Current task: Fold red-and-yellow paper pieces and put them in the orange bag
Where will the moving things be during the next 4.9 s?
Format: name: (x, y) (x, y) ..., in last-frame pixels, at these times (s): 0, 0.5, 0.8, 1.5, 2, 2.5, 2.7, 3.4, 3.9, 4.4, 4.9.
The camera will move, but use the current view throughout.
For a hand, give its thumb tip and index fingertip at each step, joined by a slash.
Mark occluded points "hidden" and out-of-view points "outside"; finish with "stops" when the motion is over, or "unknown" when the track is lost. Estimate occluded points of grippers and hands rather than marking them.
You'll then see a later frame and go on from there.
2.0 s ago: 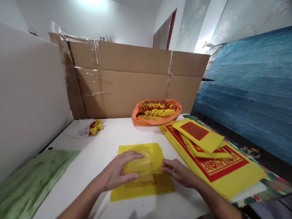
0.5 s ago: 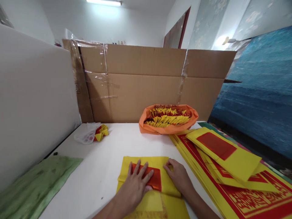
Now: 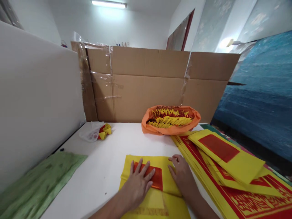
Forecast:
yellow paper sheet with red square: (150, 177) (150, 178) (148, 178) (158, 180) (161, 178) (160, 175) (161, 176) (162, 177) stops
left hand: (153, 183)/(156, 170) (144, 183)/(150, 169) (131, 182)/(138, 168) (145, 197)/(144, 198) (135, 179)/(136, 174) (133, 172)/(141, 171) (132, 172)/(140, 171) (139, 199)/(147, 182) (152, 193)/(156, 189) (151, 195)/(155, 177) (153, 193)/(156, 177)
right hand: (170, 166)/(167, 163) (155, 208)/(155, 188) (169, 214)/(170, 189) (153, 196)/(145, 189) (149, 185)/(150, 185) (153, 176)/(148, 176) (154, 177)/(148, 177) (157, 186)/(148, 178) (166, 206)/(160, 194) (166, 195)/(162, 183) (169, 204)/(159, 195)

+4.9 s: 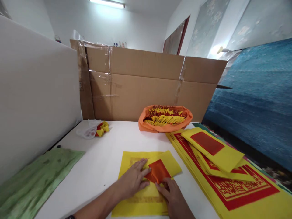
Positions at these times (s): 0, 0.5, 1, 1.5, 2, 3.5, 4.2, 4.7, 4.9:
yellow paper sheet with red square: (158, 170) (158, 166) (151, 163) (152, 161) (154, 160) (153, 163) (154, 162) (145, 172) (146, 169)
left hand: (148, 182)/(152, 168) (144, 170)/(151, 166) (136, 168)/(143, 167) (135, 169)/(139, 163) (131, 161)/(136, 158) (142, 186)/(143, 167) (147, 175)/(153, 159) (142, 183)/(148, 177) (145, 179)/(148, 178)
right hand: (163, 192)/(154, 185) (159, 182)/(156, 179) (159, 164)/(152, 157) (144, 171)/(145, 171) (148, 163)/(144, 163) (150, 195)/(149, 175) (162, 159)/(162, 158) (158, 181)/(152, 181) (159, 172)/(154, 174)

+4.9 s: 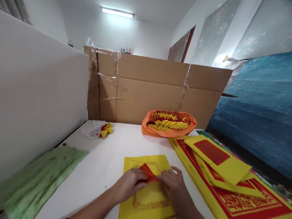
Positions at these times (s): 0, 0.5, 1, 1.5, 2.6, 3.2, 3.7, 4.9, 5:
yellow paper sheet with red square: (148, 173) (148, 170) (148, 171) (148, 171) (147, 170) (149, 179) (147, 181) (145, 171) (145, 171)
left hand: (146, 184)/(150, 183) (142, 166)/(147, 165) (143, 167)/(147, 170) (144, 166)/(148, 169) (150, 167)/(151, 164) (142, 172)/(144, 175) (145, 185)/(149, 178) (144, 193)/(152, 181) (142, 194)/(151, 179)
right hand: (161, 178)/(156, 179) (154, 174)/(150, 165) (155, 178)/(151, 171) (157, 177)/(151, 169) (151, 200)/(146, 176) (164, 186)/(150, 181) (155, 198)/(145, 192) (151, 185)/(152, 186) (150, 182)/(151, 184)

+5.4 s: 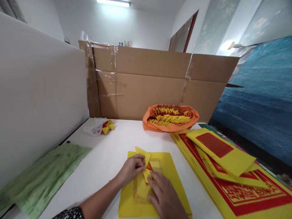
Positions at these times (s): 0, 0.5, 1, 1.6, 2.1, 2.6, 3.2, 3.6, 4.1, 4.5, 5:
yellow paper sheet with red square: (146, 165) (148, 166) (148, 167) (146, 166) (148, 170) (149, 177) (149, 169) (149, 170) (149, 170) (149, 172) (149, 164)
left hand: (145, 168)/(143, 170) (144, 167)/(143, 170) (146, 173)/(147, 167) (139, 171)/(139, 150) (142, 166)/(149, 166) (146, 185)/(153, 171) (146, 171)/(144, 173) (146, 171)/(144, 172) (145, 172)/(143, 173) (146, 173)/(147, 166) (149, 162)/(149, 162)
right hand: (153, 191)/(147, 177) (150, 203)/(146, 180) (144, 204)/(143, 182) (148, 173)/(150, 151) (153, 173)/(145, 167) (154, 198)/(144, 194) (154, 177)/(150, 172) (148, 206)/(145, 184) (149, 203)/(144, 186) (146, 207)/(143, 186) (154, 176)/(151, 163)

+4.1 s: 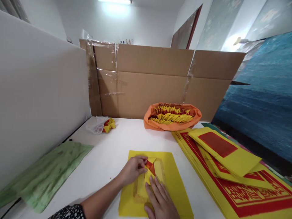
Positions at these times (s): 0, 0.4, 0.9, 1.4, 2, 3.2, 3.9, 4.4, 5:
yellow paper sheet with red square: (150, 168) (150, 170) (150, 163) (143, 156) (148, 155) (145, 156) (156, 113) (159, 113) (158, 110)
left hand: (146, 171)/(144, 171) (146, 172)/(148, 165) (150, 161)/(149, 160) (139, 148)/(143, 153) (145, 158)/(149, 157) (146, 156)/(147, 153) (139, 152)/(141, 153) unknown
right hand: (150, 202)/(144, 184) (147, 205)/(143, 184) (155, 175)/(152, 162) (149, 158)/(153, 166) (151, 158)/(154, 152) (148, 162)/(152, 167) (153, 116)/(154, 115) (156, 114)/(157, 112) (155, 109)/(158, 107)

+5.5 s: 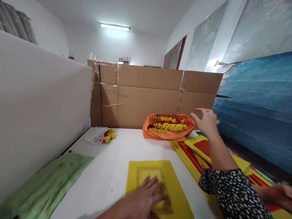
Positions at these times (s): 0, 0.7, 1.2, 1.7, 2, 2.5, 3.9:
left hand: outside/(169, 197) outside/(175, 212) outside/(173, 200) (158, 216)/(163, 207) outside/(163, 208) outside/(163, 206) outside/(163, 209)
right hand: (192, 113)/(195, 110) (187, 155)/(183, 147) outside/(166, 192) (173, 211)/(170, 205) (173, 208)/(170, 202) (173, 206)/(169, 200) (173, 207)/(171, 199)

